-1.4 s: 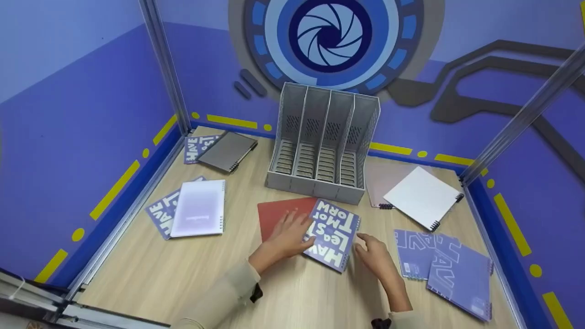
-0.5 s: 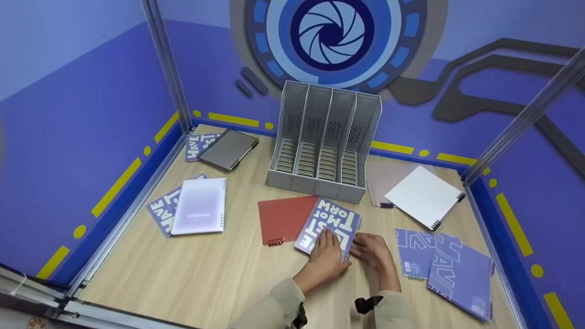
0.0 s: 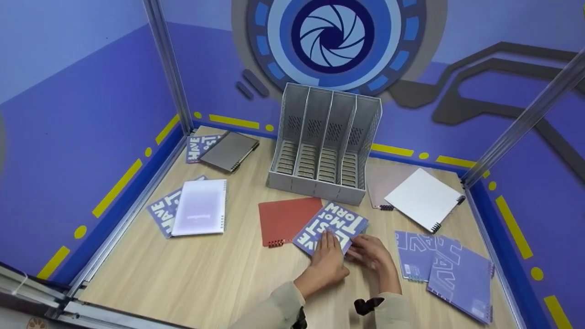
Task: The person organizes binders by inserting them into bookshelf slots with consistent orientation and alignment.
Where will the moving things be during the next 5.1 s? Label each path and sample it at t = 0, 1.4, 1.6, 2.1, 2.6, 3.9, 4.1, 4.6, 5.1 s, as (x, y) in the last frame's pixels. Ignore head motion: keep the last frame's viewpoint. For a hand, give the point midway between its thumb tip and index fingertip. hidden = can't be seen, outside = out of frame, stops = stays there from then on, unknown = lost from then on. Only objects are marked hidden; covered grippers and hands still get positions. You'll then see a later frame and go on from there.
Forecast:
purple notebook with bold white lettering: (331, 230) (347, 221) (349, 218) (357, 207) (370, 183) (365, 152) (361, 152) (355, 153) (360, 149)
left hand: (343, 255) (278, 184) (274, 173) stops
right hand: (353, 240) (357, 236) (357, 236) (363, 227) (372, 204) (365, 171) (363, 171) (355, 177) (360, 169)

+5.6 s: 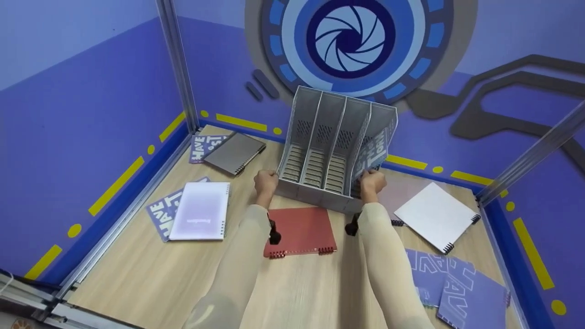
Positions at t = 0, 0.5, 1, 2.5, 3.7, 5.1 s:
red spiral notebook: (300, 231) (300, 231) (300, 231) (300, 231) (304, 229) (339, 225)
left hand: (277, 181) (280, 179) (276, 180) (283, 248) (288, 256) (305, 228)
right hand: (367, 175) (368, 175) (369, 219) (349, 258) (322, 245) (344, 242)

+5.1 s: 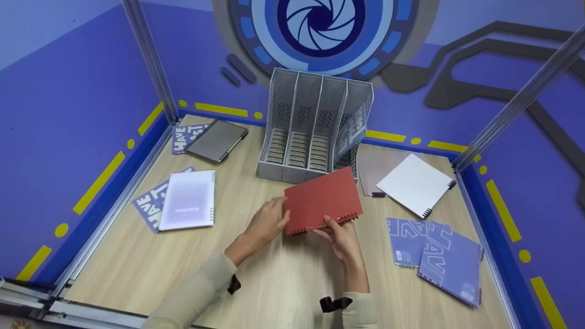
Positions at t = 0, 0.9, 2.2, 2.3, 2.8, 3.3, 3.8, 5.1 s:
red spiral notebook: (323, 201) (347, 194) (374, 152) (371, 148) (357, 139) (354, 138) (351, 141) (351, 134)
left hand: (291, 207) (265, 166) stops
right hand: (329, 216) (353, 211) (373, 171) (371, 168) (358, 156) (354, 152) (348, 158) (350, 152)

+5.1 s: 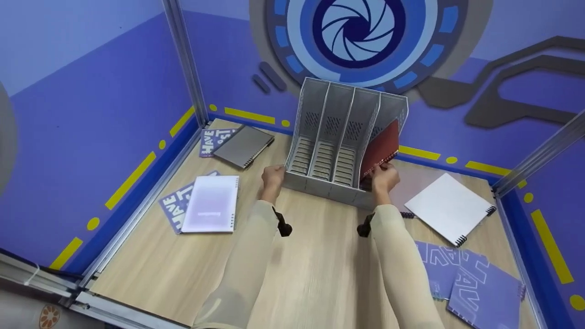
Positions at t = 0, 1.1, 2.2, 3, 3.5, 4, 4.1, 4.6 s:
purple HAVE notebook with pink binding: (485, 292) (485, 292) (485, 292) (485, 292) (486, 298) (480, 304) stops
left hand: (286, 175) (288, 172) (296, 173) (388, 272) (434, 305) (438, 305) (437, 305) (444, 304)
right hand: (379, 168) (381, 168) (422, 249) (497, 296) (519, 312) (515, 315) (513, 314) (496, 307)

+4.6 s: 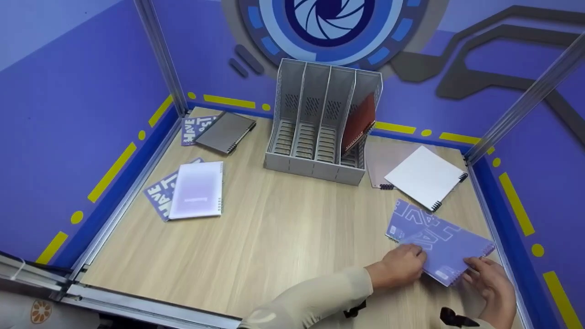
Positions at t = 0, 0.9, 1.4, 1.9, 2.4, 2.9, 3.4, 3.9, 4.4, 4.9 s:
purple HAVE notebook with pink binding: (452, 253) (450, 246) (447, 217) (414, 199) (381, 187) (368, 180) (364, 170) (362, 144) (350, 125) (340, 129)
purple HAVE notebook with teal binding: (411, 225) (410, 224) (422, 234) stops
left hand: (422, 263) (423, 254) (411, 233) (374, 213) (290, 158) (269, 150) (272, 154) (272, 158) stops
right hand: (468, 261) (466, 249) (457, 232) (421, 214) (392, 206) (379, 196) (373, 189) (367, 166) (354, 141) (344, 144)

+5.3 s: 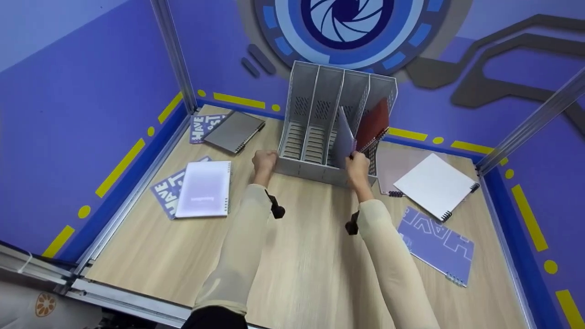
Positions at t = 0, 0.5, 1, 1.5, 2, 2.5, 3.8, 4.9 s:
purple HAVE notebook with pink binding: (345, 136) (349, 137) (347, 127) (346, 122) (346, 125) (346, 136) stops
left hand: (277, 162) (277, 161) (277, 162) (280, 158) (278, 162) (279, 161) (288, 160) (405, 257)
right hand: (351, 162) (354, 157) (349, 147) (343, 143) (345, 141) (351, 155) (389, 204) (429, 262)

